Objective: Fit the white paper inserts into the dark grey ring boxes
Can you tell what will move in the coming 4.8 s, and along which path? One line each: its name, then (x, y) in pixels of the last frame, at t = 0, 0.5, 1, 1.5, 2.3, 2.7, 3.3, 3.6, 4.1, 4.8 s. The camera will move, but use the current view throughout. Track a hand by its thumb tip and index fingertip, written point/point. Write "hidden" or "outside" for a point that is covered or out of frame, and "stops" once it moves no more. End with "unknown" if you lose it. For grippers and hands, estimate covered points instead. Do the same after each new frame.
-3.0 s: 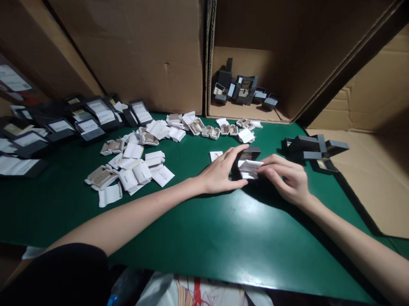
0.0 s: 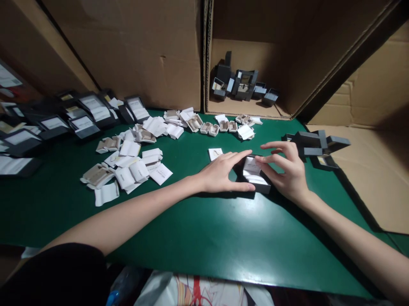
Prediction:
dark grey ring box: (257, 173) (257, 174) (258, 174) (259, 174) (260, 174) (260, 174) (253, 174) (240, 173) (129, 85) (134, 100)
white paper insert: (254, 173) (256, 177) (256, 175) (258, 176) (259, 175) (259, 175) (253, 184) (239, 182) (134, 88) (137, 105)
left hand: (256, 191)/(253, 150) (257, 194)/(253, 170) (257, 194)/(252, 172) (259, 194)/(254, 171) (258, 194)/(255, 162) (258, 193)/(255, 162) (252, 179)/(250, 155) (234, 164)/(238, 160) (131, 87)/(124, 85) (133, 101)/(119, 90)
right hand: (259, 163)/(259, 166) (257, 167)/(266, 159) (260, 167)/(264, 159) (259, 169)/(263, 158) (260, 161)/(263, 159) (257, 165)/(262, 157) (255, 170)/(255, 158) (256, 174)/(254, 158) (254, 174)/(248, 171) (253, 176)/(246, 175)

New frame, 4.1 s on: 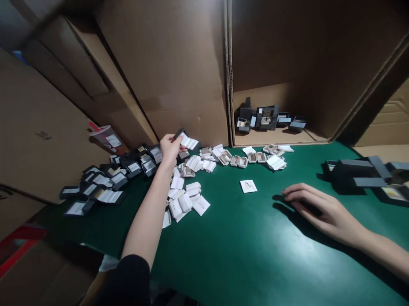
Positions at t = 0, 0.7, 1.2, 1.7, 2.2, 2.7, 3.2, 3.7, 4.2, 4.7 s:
dark grey ring box: (186, 142) (185, 147) (199, 152) stops
white paper insert: (189, 143) (187, 150) (199, 152) stops
dark grey ring box: (337, 172) (337, 172) (337, 172) (337, 172) (337, 172) (339, 173) (334, 169) (292, 181) (291, 181) (297, 181)
flat white paper insert with logo: (201, 205) (201, 205) (201, 205) (201, 205) (201, 211) (205, 212) stops
left hand: (183, 137)/(179, 137) (182, 145)/(174, 139) (184, 151)/(179, 149) (201, 161)/(194, 160) (223, 164)/(222, 157) (239, 182)/(242, 171) (247, 194)/(254, 190) (251, 185)/(259, 180) (260, 193)/(269, 180) (235, 184)/(238, 172)
right hand: (297, 207)/(288, 203) (295, 209)/(286, 208) (296, 209)/(286, 209) (295, 210)/(286, 210) (296, 208)/(286, 209) (328, 177)/(329, 161) (339, 181)/(325, 183) (309, 207)/(294, 205) (308, 202)/(298, 205) (307, 204)/(300, 207)

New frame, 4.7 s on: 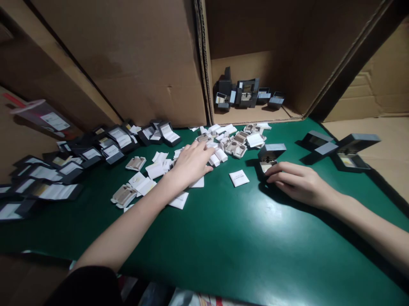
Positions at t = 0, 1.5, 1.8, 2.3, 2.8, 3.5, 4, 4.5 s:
dark grey ring box: (270, 159) (270, 159) (263, 164) (259, 170) (257, 170) (256, 169) (260, 162) (260, 162)
white paper insert: hidden hidden hidden hidden hidden (244, 161) (263, 184) (262, 182)
left hand: (211, 167)/(214, 155) (212, 159)/(213, 157) (210, 157)/(213, 150) (209, 156)/(212, 157) (207, 154)/(213, 153) (232, 158)/(237, 164) (246, 184)/(251, 191) (255, 184)/(257, 176)
right hand: (278, 180)/(271, 184) (277, 181)/(270, 186) (276, 186)/(269, 193) (273, 192)/(266, 198) (272, 193)/(267, 199) (272, 188)/(264, 188) (273, 177)/(272, 171) (268, 181)/(269, 170)

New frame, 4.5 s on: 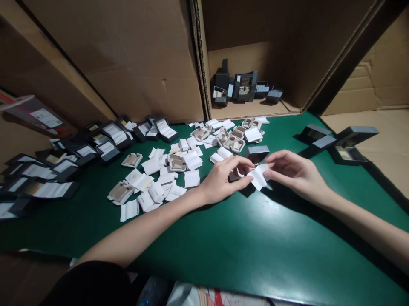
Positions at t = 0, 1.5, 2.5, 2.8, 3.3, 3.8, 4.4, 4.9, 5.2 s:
dark grey ring box: (258, 156) (258, 156) (258, 164) (258, 164) (254, 162) (257, 164) (258, 165) (256, 163) (252, 163)
white paper insert: (259, 177) (256, 169) (256, 168) (256, 168) (253, 166) (258, 165) (258, 168) (254, 168) (251, 167)
left hand: (252, 178)/(254, 170) (253, 175)/(243, 172) (250, 181)/(255, 181) stops
right hand: (265, 175)/(266, 164) (263, 177)/(266, 163) (270, 171)/(263, 171) (272, 170)/(262, 172) (271, 174)/(260, 175) (272, 171)/(261, 171) (273, 171)/(265, 174) (271, 174)/(258, 174) (269, 174)/(255, 172)

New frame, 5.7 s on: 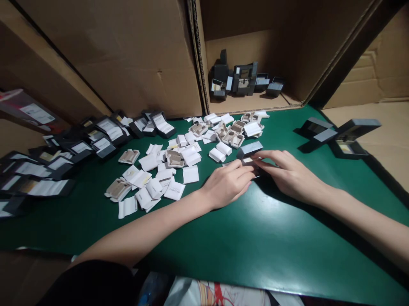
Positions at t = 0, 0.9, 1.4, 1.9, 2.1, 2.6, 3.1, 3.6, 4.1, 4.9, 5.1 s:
white paper insert: (248, 161) (246, 157) (247, 157) (250, 157) (251, 157) (255, 159) (254, 159) (255, 158) (252, 156) stops
left hand: (251, 181)/(254, 177) (245, 178)/(250, 173) (246, 176)/(249, 175) (246, 177)/(247, 177) (247, 179)/(248, 178) (248, 180)/(251, 180) (246, 179)/(249, 178) (244, 178)/(247, 177) (244, 179)/(246, 172) (226, 159)/(241, 158) (212, 153)/(234, 147)
right hand: (267, 170)/(253, 168) (269, 169)/(253, 165) (269, 170)/(250, 160) (267, 169)/(256, 166) (271, 165)/(260, 163) (272, 168)/(259, 167) (269, 167)/(256, 167) (267, 168)/(256, 168) (267, 170)/(254, 168) (261, 178)/(259, 177) (262, 176)/(258, 173)

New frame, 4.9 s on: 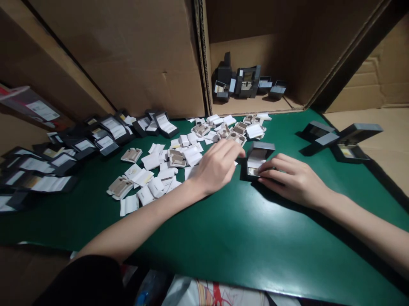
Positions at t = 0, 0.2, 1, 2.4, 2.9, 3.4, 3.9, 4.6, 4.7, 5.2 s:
white ridged paper insert: hidden hidden (220, 157) (266, 162) (260, 165) (253, 166) (252, 171) (251, 174) (251, 174) (246, 171)
left hand: (229, 159)/(243, 159) (214, 154)/(236, 148) (222, 162)/(225, 154) (248, 175)/(254, 171) (251, 179)/(251, 174) (243, 171)/(246, 166) (246, 173)/(251, 166) (247, 176)/(248, 175) (247, 176)/(249, 175) (253, 177)/(248, 178)
right hand: (263, 179)/(261, 178) (264, 178)/(260, 175) (264, 177)/(257, 173) (270, 170)/(268, 163) (267, 174)/(260, 167) (272, 170)/(256, 164) (267, 172)/(264, 169) (266, 175)/(264, 176) stops

